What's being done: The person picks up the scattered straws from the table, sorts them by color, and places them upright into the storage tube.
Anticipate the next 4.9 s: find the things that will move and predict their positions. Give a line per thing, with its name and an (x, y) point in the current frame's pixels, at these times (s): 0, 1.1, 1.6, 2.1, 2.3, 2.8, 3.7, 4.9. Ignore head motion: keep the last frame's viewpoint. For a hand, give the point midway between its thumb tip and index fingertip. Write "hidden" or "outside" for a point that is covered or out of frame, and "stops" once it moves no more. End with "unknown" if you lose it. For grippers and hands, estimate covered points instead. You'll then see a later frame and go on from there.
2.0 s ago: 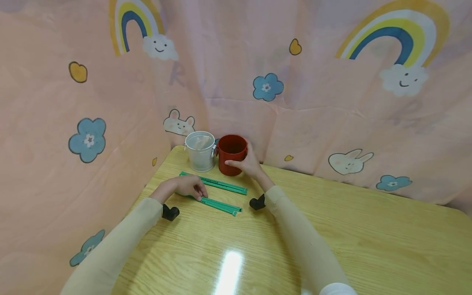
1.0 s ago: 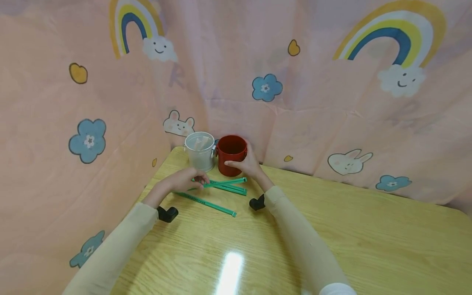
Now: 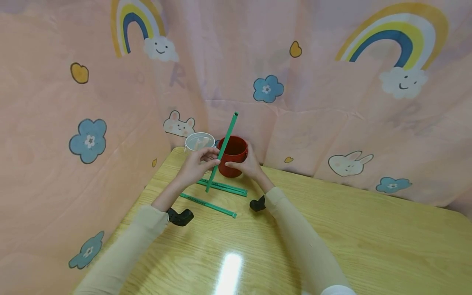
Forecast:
green straw: (221, 152) (245, 125) (248, 127) (249, 137) (248, 141) (246, 147) stops
left hand: (227, 157) (248, 131) (251, 131) (252, 141) (251, 145) (249, 147) (239, 164) (218, 198)

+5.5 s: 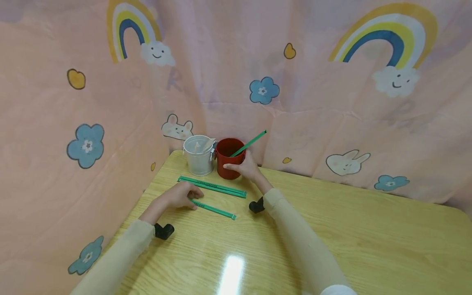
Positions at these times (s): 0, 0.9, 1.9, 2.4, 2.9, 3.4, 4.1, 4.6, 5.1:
green straw: (201, 205) (202, 196) (204, 169) (209, 154) (216, 136) (231, 123) (246, 136) (247, 142) (246, 146)
left hand: (208, 202) (207, 195) (210, 172) (216, 159) (225, 143) (238, 130) (254, 136) (253, 143) (251, 149)

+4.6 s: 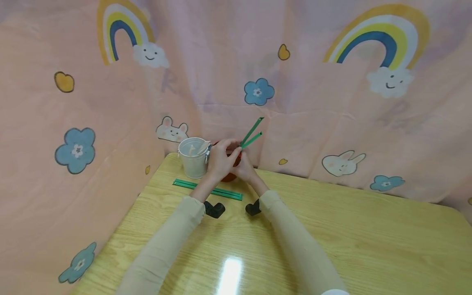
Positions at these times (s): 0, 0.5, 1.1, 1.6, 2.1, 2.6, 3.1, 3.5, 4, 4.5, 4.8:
green straw: (209, 192) (209, 192) (209, 192) (209, 192) (209, 192) (209, 192) (206, 190) (205, 190) (204, 192) (204, 182) (208, 179)
left hand: (248, 144) (246, 150) (245, 151) (242, 163) (232, 175) (221, 187) (215, 191) (215, 191) (215, 191) (213, 182) (217, 179)

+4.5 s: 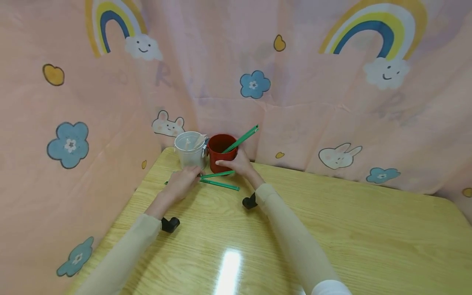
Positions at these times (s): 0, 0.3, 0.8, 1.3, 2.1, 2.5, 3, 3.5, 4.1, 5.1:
green straw: (201, 177) (204, 173) (209, 166) (221, 152) (226, 123) (227, 121) (231, 140) (235, 144) stops
left hand: (210, 177) (213, 173) (218, 166) (228, 152) (234, 126) (235, 122) (240, 138) (241, 145) (238, 151) (223, 179)

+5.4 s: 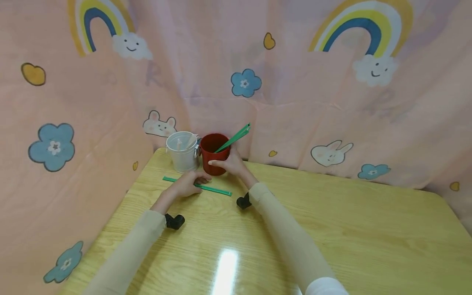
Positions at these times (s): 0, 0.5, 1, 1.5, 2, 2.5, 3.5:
green straw: (197, 186) (196, 188) (191, 183) (192, 178) (193, 168) (199, 149) (215, 132)
left hand: (214, 184) (212, 187) (209, 183) (203, 177) (204, 160) (205, 142) (222, 124)

